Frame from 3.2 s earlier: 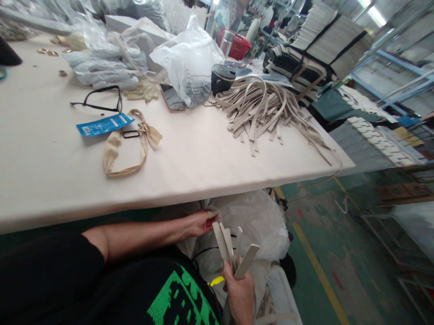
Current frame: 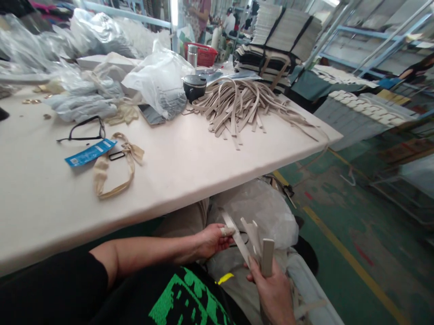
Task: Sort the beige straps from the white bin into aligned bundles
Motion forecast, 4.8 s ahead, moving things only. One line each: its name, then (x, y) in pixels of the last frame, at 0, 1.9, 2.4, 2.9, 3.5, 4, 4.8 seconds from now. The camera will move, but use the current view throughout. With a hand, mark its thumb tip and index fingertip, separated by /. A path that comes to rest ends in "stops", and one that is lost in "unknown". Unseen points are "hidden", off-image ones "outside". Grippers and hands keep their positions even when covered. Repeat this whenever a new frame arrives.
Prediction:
bundle of beige straps: (260, 255) (260, 257) (322, 308) outside (366, 303) (354, 285) (331, 273)
single beige strap: (237, 237) (239, 245) (260, 272) (232, 279) (267, 264) (274, 269) (276, 266)
left hand: (238, 232)/(233, 234) (240, 240)/(237, 243) (235, 224)/(242, 235) (247, 238)/(248, 235) (256, 278)/(254, 278) (258, 281)/(254, 282) (277, 291)/(274, 279)
right hand: (249, 254)/(249, 254) (250, 258)/(250, 243) (290, 300)/(289, 304) outside (336, 291)/(310, 265) (326, 278)/(303, 257) (309, 264)/(294, 251)

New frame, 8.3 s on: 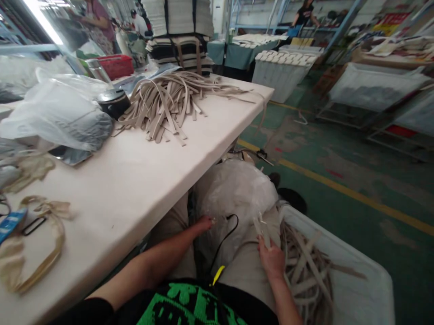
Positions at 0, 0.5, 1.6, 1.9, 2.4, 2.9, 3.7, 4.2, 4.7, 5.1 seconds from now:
bundle of beige straps: (269, 231) (267, 231) (275, 233) (244, 233) (244, 213) (247, 214) (231, 214) (238, 209) (234, 248) (238, 240)
single beige strap: hidden hidden hidden hidden hidden hidden hidden hidden (216, 247) (220, 237)
clear plastic sleeve: hidden hidden (217, 224) (219, 249) (222, 241) (225, 248) (224, 247) (223, 241) (207, 223) (206, 221)
left hand: (221, 224)/(216, 228) (222, 229)/(221, 231) (222, 215)/(220, 220) (223, 257)/(222, 258) (220, 256)/(226, 259) (202, 218)/(221, 225) (217, 264)/(213, 270) (220, 250)/(222, 258) (207, 214)/(211, 218) (207, 217)/(211, 220)
right hand: (262, 236)/(260, 239) (258, 234)/(260, 236) (260, 234)/(251, 240) (234, 234)/(226, 235) (226, 221)/(220, 223) (229, 223)/(223, 228) (221, 223)/(218, 227) (230, 219)/(228, 222) (225, 256)/(228, 270) (227, 247)/(228, 259)

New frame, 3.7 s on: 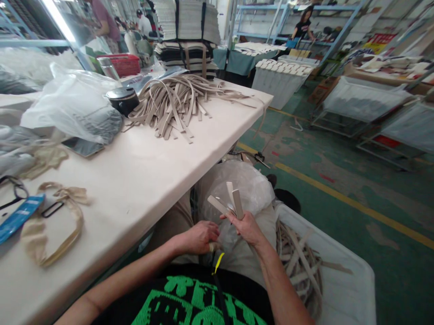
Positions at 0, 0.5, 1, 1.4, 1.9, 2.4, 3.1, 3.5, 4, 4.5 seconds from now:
bundle of beige straps: (234, 206) (240, 202) (237, 235) (240, 228) (233, 225) (234, 224) (257, 234) (250, 230) (236, 226) (236, 224)
single beige strap: hidden hidden (220, 234) (224, 226) (208, 211) (203, 210) (219, 217) stops
clear plastic sleeve: (227, 235) (227, 229) (211, 214) (211, 212) (188, 191) (183, 189) (203, 203) (201, 206) (211, 216) (213, 213)
left hand: (222, 248)/(218, 254) (225, 236)/(225, 244) (211, 206)/(215, 210) (212, 209)/(215, 211) (199, 198)/(204, 198) (203, 205)/(210, 206) (226, 219)/(232, 224) (218, 215)/(226, 220) (221, 218)/(230, 228) (222, 218)/(230, 226)
right hand: (225, 213)/(222, 218) (233, 210)/(230, 214) (229, 241)/(231, 254) (231, 234)/(230, 246) (223, 229)/(224, 239) (222, 227)/(226, 241) (238, 239)/(243, 254) (234, 233)/(239, 251) (230, 231)/(234, 245) (229, 230)/(229, 241)

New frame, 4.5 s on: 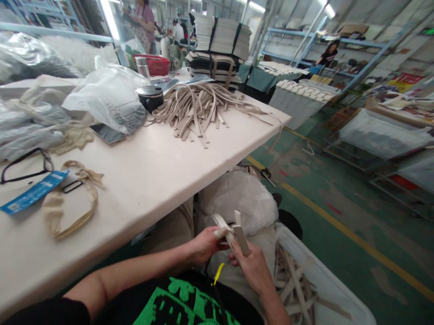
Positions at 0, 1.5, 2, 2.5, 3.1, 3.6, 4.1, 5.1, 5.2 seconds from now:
bundle of beige straps: (239, 237) hidden (254, 234) (270, 232) (319, 249) (338, 305) outside (242, 234) (243, 231)
single beige strap: (224, 229) (234, 261) (228, 223) (231, 232) (261, 252) hidden hidden hidden hidden
left hand: (227, 228)/(233, 237) (209, 220)/(214, 223) (234, 220)/(236, 219) (238, 223)/(240, 235) (234, 264)/(230, 268) (216, 221)/(217, 225) (215, 250)/(210, 243) (223, 235)/(217, 242) (219, 243)/(215, 249)

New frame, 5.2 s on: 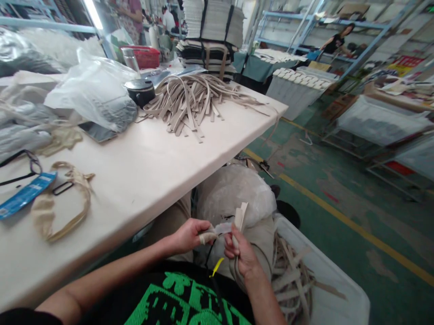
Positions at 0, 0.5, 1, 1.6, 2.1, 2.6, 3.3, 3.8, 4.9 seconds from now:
bundle of beige straps: (239, 224) (249, 209) (269, 199) (256, 190) (234, 222) (220, 229) (217, 226) (231, 231) (223, 217)
clear plastic sleeve: (221, 229) (226, 234) (232, 222) (227, 232) (204, 208) (204, 208) (203, 208) (198, 206) (203, 209)
left hand: (216, 237)/(212, 243) (222, 240)/(231, 230) (216, 230)/(215, 239) (215, 264)/(209, 267) (208, 209)/(206, 213) (211, 207)/(209, 211) (211, 212)/(209, 216) (208, 209)/(206, 213) (214, 216)/(213, 223)
right hand: (231, 225)/(224, 233) (232, 217)/(234, 230) (249, 203)/(249, 208) (239, 198)/(239, 204) (225, 227)/(219, 232) (210, 239)/(205, 256) (209, 233)/(204, 249) (218, 238)/(214, 247) (213, 228)/(212, 238)

